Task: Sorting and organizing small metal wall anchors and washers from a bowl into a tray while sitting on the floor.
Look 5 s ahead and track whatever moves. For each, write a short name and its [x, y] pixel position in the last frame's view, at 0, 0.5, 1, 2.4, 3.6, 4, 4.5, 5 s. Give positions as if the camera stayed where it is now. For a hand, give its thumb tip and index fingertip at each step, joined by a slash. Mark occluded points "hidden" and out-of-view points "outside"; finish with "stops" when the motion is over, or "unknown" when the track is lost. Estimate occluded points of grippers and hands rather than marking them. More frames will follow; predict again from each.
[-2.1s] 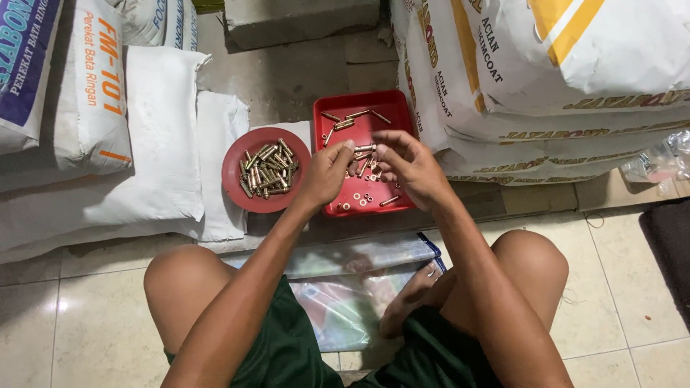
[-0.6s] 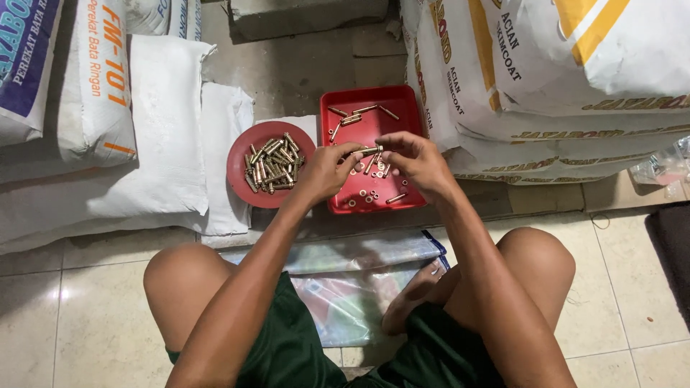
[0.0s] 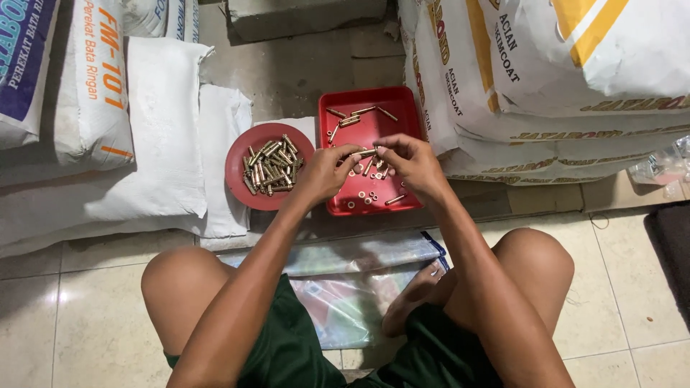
brass sleeve anchor: hidden hidden hidden hidden hidden hidden [283, 178] [343, 165]
left hand: [353, 159]/[364, 153] [356, 157]/[364, 151] [356, 158]/[363, 153] [355, 147]/[361, 141] [264, 197]/[260, 187] [263, 202]/[263, 195] [278, 174]/[279, 174] [335, 169]/[343, 157]
right hand: [380, 152]/[378, 143] [384, 143]/[381, 132] [378, 146]/[376, 132] [380, 146]/[379, 128] [280, 192]/[267, 175] [282, 187]/[278, 186] [287, 188]/[281, 177] [362, 166]/[363, 162]

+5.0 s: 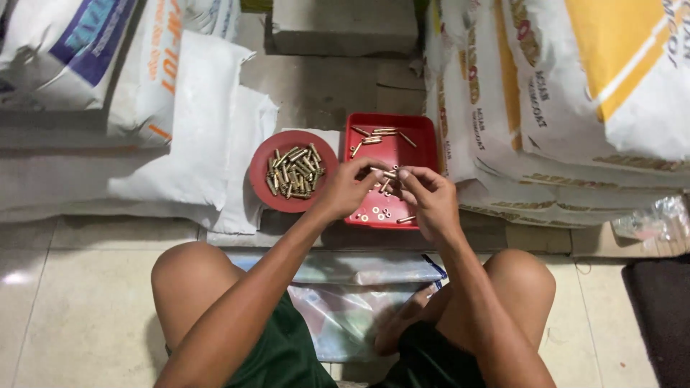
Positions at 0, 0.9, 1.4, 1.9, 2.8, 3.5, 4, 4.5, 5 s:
brass sleeve anchor: [385, 172] [399, 183] [392, 190] [390, 177] [384, 174] [381, 173] [385, 175] stops
left hand: [378, 175]/[386, 165] [402, 174]/[403, 186] [397, 182]/[392, 203] [390, 171]/[388, 194] [382, 178]/[390, 167] [378, 176]/[387, 164] [381, 177]/[391, 167] [380, 173]/[389, 165] [386, 172]/[392, 166]
right hand: [403, 176]/[402, 173] [416, 179]/[416, 198] [408, 174]/[409, 200] [408, 170]/[399, 190] [405, 176]/[404, 163] [407, 176]/[404, 167] [408, 173]/[403, 176] [405, 176]/[405, 163] [410, 167]/[404, 169]

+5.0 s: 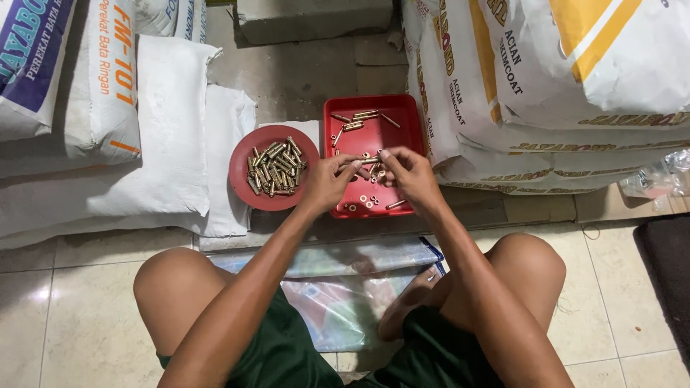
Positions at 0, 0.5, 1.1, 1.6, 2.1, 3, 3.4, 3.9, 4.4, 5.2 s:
brass sleeve anchor: [369, 161] [368, 164] [369, 162] [366, 170] [373, 134] stops
brass sleeve anchor: hidden hidden hidden hidden hidden hidden hidden hidden [330, 164] [385, 161]
left hand: [357, 164]/[364, 157] [361, 161]/[363, 178] [359, 162]/[363, 179] [358, 170]/[360, 191] [336, 131]/[336, 115] [290, 196]/[285, 186] [278, 201]/[279, 198] [283, 192]/[281, 187] [318, 175]/[324, 163] [373, 153]/[371, 180]
right hand: [384, 156]/[379, 157] [381, 160]/[379, 167] [378, 164]/[379, 156] [375, 179]/[373, 167] [428, 129]/[443, 103] [309, 207]/[310, 203] [294, 192]/[292, 183] [298, 194]/[296, 187] [337, 163]/[337, 155] [394, 163]/[395, 150]

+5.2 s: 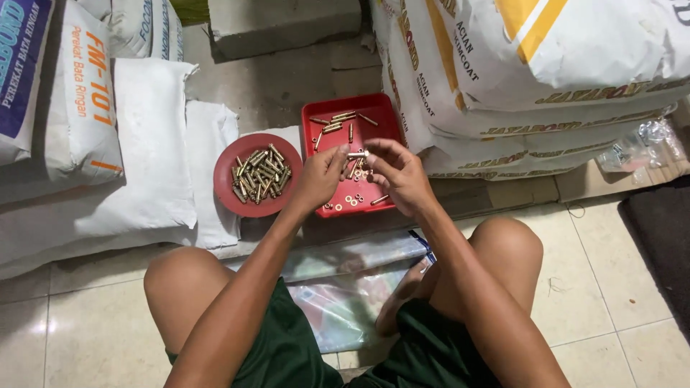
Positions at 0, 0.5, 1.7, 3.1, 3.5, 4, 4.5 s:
left hand: [343, 149]/[345, 176] [334, 156]/[336, 172] [340, 165]/[342, 173] [336, 165]/[344, 154] [334, 160]/[342, 152] [333, 156]/[338, 170] [331, 153]/[335, 174]
right hand: [366, 157]/[367, 144] [357, 153]/[356, 161] [365, 151]/[362, 137] [360, 155]/[360, 140] [361, 152]/[360, 139] [369, 144]/[364, 134] [365, 150]/[366, 121]

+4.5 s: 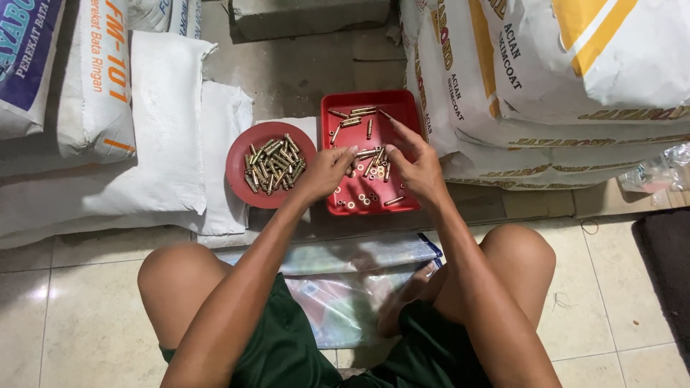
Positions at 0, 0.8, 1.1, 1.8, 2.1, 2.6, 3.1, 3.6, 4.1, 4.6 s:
brass sleeve anchor: [365, 153] [366, 155] [368, 158] [351, 124] stops
brass sleeve anchor: hidden hidden hidden hidden hidden hidden hidden hidden [318, 163] [377, 167]
left hand: [353, 151]/[354, 173] [354, 151]/[353, 170] [356, 152]/[351, 173] [358, 165]/[359, 153] [334, 207]/[335, 203] [279, 199]/[277, 189] [268, 204]/[274, 188] [270, 203]/[275, 187] [303, 170]/[311, 164] [363, 176]/[364, 176]
right hand: [388, 151]/[392, 122] [389, 148]/[394, 120] [380, 171]/[377, 154] [385, 169]/[381, 153] [359, 213]/[351, 205] [301, 188]/[297, 183] [281, 182]/[288, 167] [287, 179]/[290, 174] [330, 160]/[331, 155] [391, 163]/[386, 162]

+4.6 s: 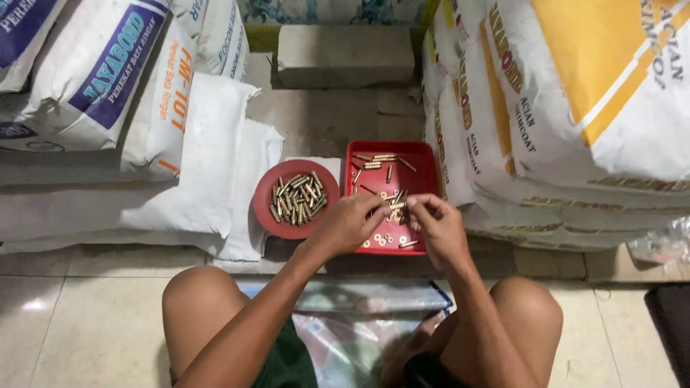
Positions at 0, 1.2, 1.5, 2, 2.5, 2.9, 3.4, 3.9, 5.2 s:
left hand: [384, 212]/[384, 213] [399, 214]/[389, 226] [394, 213]/[385, 229] [382, 203]/[372, 223] [383, 212]/[382, 206] [383, 212]/[376, 219] [383, 209]/[372, 221] [381, 211]/[368, 223] [383, 197]/[370, 215]
right hand: [409, 203]/[404, 202] [406, 208]/[402, 217] [405, 201]/[401, 208] [400, 204]/[400, 189] [396, 204]/[393, 203] [399, 204]/[393, 203] [396, 210]/[393, 198] [395, 205]/[391, 206] [398, 201]/[394, 202]

